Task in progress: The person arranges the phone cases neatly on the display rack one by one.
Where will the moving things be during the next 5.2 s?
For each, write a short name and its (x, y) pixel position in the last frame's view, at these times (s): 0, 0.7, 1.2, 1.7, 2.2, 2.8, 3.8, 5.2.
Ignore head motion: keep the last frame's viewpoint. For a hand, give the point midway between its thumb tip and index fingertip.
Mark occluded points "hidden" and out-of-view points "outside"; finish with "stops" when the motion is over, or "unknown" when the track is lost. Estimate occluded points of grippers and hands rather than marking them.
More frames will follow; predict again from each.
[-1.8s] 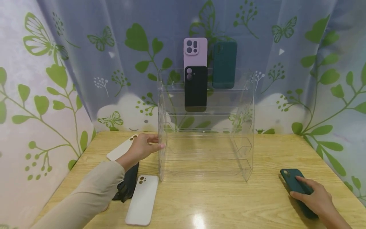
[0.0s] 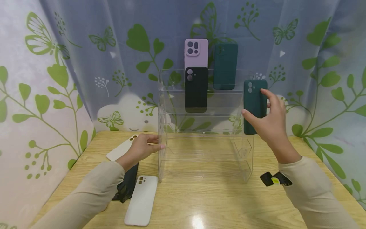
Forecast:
dark teal phone case: (255, 107) (236, 85) (228, 85) (224, 90) stops
right hand: (249, 100) (232, 79) (224, 79) (219, 84) (220, 84) (220, 84) (250, 113) (244, 143)

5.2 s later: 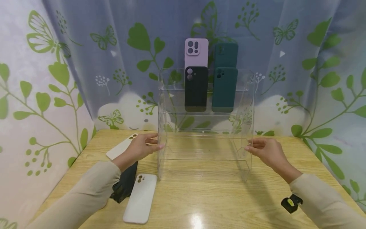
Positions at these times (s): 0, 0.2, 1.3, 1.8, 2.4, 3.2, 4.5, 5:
white phone case with two lens holes: (140, 198) (140, 198) (142, 198) (139, 196) (142, 165) (177, 114) (196, 113) (196, 113)
left hand: (162, 139) (157, 145) (159, 181) (155, 176) (155, 145) (185, 99) (202, 100) (202, 101)

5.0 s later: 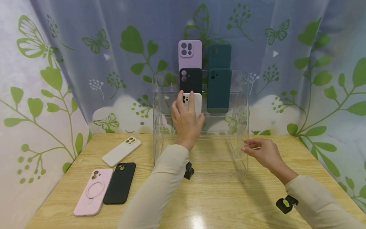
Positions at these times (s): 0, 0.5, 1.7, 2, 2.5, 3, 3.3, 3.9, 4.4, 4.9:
black phone case: (120, 183) (120, 183) (120, 183) (120, 183) (120, 183) (120, 183) (120, 183) (125, 186) (123, 178) (121, 162)
left hand: (197, 102) (198, 102) (181, 108) (164, 116) (137, 141) (135, 161) (138, 167) (141, 170) (136, 160) (132, 143)

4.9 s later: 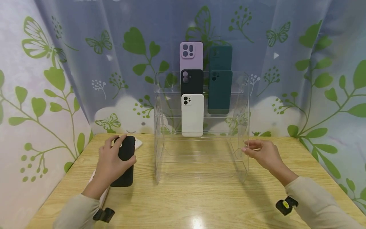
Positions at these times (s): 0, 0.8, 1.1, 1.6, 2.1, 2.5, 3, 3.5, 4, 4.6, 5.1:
black phone case: (123, 161) (162, 138) (186, 129) (212, 111) (222, 106) (218, 110) (221, 114) stops
left hand: (134, 143) (171, 120) (193, 112) (220, 95) (227, 92) (224, 99) (226, 103) (224, 105) (225, 104) (207, 97) (165, 104)

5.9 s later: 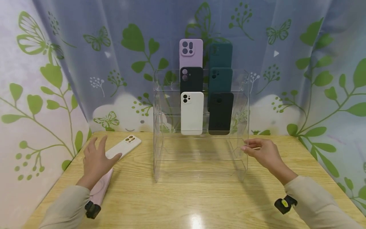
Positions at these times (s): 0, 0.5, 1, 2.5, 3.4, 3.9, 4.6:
pink phone case with ring stand: (94, 190) (94, 190) (95, 189) (126, 153) (184, 135) (191, 130) (191, 136)
left hand: (117, 143) (111, 163) (113, 169) (138, 133) (192, 119) (194, 116) (195, 122)

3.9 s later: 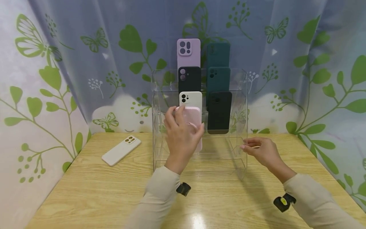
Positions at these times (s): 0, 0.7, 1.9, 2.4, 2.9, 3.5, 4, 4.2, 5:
pink phone case with ring stand: (189, 129) (190, 135) stops
left hand: (193, 115) (194, 122) (195, 122) (195, 120) (171, 116) (133, 122) (133, 135) (132, 141) (132, 146)

